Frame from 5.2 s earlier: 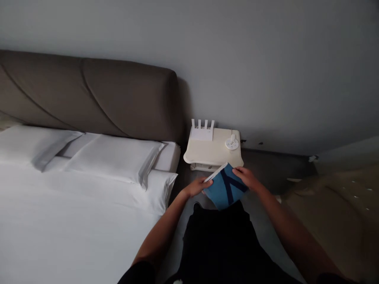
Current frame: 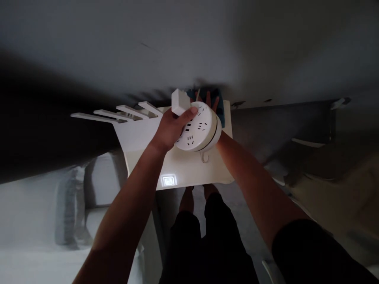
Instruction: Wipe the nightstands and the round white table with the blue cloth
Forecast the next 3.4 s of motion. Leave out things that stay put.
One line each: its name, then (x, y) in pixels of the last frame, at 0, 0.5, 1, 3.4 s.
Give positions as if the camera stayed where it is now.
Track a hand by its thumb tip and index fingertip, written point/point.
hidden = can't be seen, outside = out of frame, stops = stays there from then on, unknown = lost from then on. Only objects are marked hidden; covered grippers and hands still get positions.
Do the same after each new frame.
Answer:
blue patterned folded cloth: (210, 101) (203, 171) (197, 168) (152, 137)
round white power strip: (196, 127) (229, 141) (220, 146) (185, 157)
white router with four antennas: (137, 133) (137, 133) (137, 133) (112, 123)
left hand: (198, 107)/(190, 110) (231, 127)/(219, 124) (229, 140)/(219, 128) (64, 119)/(70, 125)
right hand: (193, 114)/(195, 103) (188, 185)/(184, 174) (184, 179)/(178, 168) (121, 131)/(131, 126)

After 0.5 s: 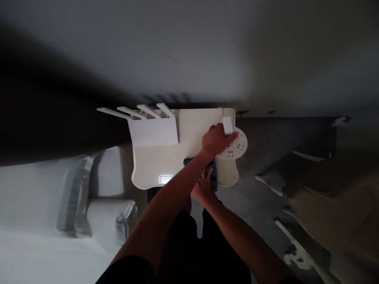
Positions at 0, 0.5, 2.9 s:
blue patterned folded cloth: (204, 173) (198, 169) (160, 135)
round white power strip: (233, 144) (224, 148) (193, 155)
white router with four antennas: (153, 131) (153, 131) (130, 119)
left hand: (235, 133)/(224, 130) (232, 145)/(223, 133) (90, 112)/(94, 118)
right hand: (188, 184)/(186, 173) (186, 179)/(181, 167) (133, 128)/(142, 124)

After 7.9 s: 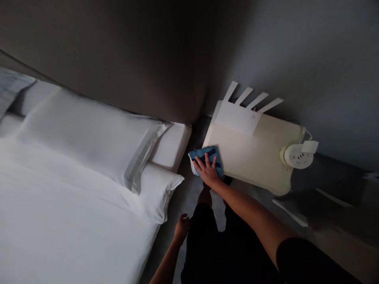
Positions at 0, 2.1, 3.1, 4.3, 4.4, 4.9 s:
blue patterned folded cloth: (207, 161) outside outside outside outside outside
left hand: (191, 216)/(188, 216) outside outside outside outside outside
right hand: (200, 170)/(193, 162) outside outside outside outside outside

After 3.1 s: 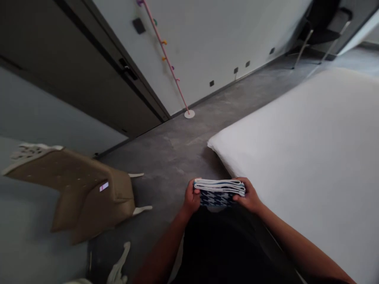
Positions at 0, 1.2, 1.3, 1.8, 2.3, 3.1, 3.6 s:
blue patterned folded cloth: (219, 192) (186, 84) (189, 83) (212, 64) (245, 51) (288, 29) (328, 13)
left hand: (197, 189)/(199, 180) (178, 78)/(179, 85) (182, 76)/(183, 83) (209, 57)/(211, 62) (241, 48)/(243, 50) (288, 22)/(287, 25) (326, 7)/(330, 8)
right hand: (232, 197)/(231, 183) (192, 81)/(196, 84) (195, 80)/(199, 82) (216, 67)/(219, 65) (247, 54)/(249, 53) (288, 35)/(290, 35) (330, 17)/(329, 21)

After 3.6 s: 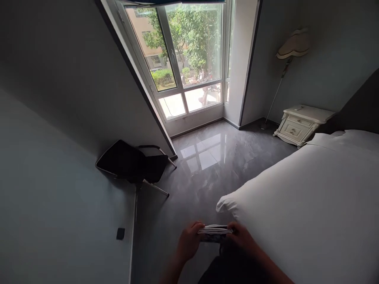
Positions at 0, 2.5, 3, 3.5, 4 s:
blue patterned folded cloth: (214, 233) (267, 106) (327, 90) (318, 108) (317, 115)
left hand: (200, 234)/(206, 229) (268, 99)/(266, 106) unknown
right hand: (228, 236)/(227, 232) (270, 106)/(268, 108) (323, 90)/(328, 93) (310, 110)/(311, 111) (309, 114)/(314, 115)

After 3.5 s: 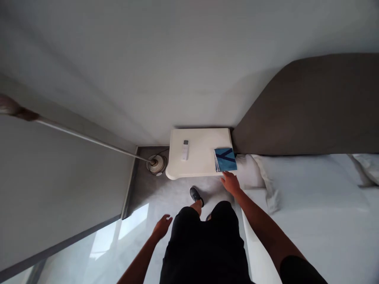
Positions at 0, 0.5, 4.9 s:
blue patterned folded cloth: (225, 159) (228, 165) (206, 161)
white remote control: (185, 150) (185, 150) (187, 192)
left hand: (173, 211)/(173, 211) (188, 172)/(188, 172) (190, 198)/(187, 200)
right hand: (222, 178)/(221, 172) (217, 168)/(220, 160) (196, 166)/(200, 158)

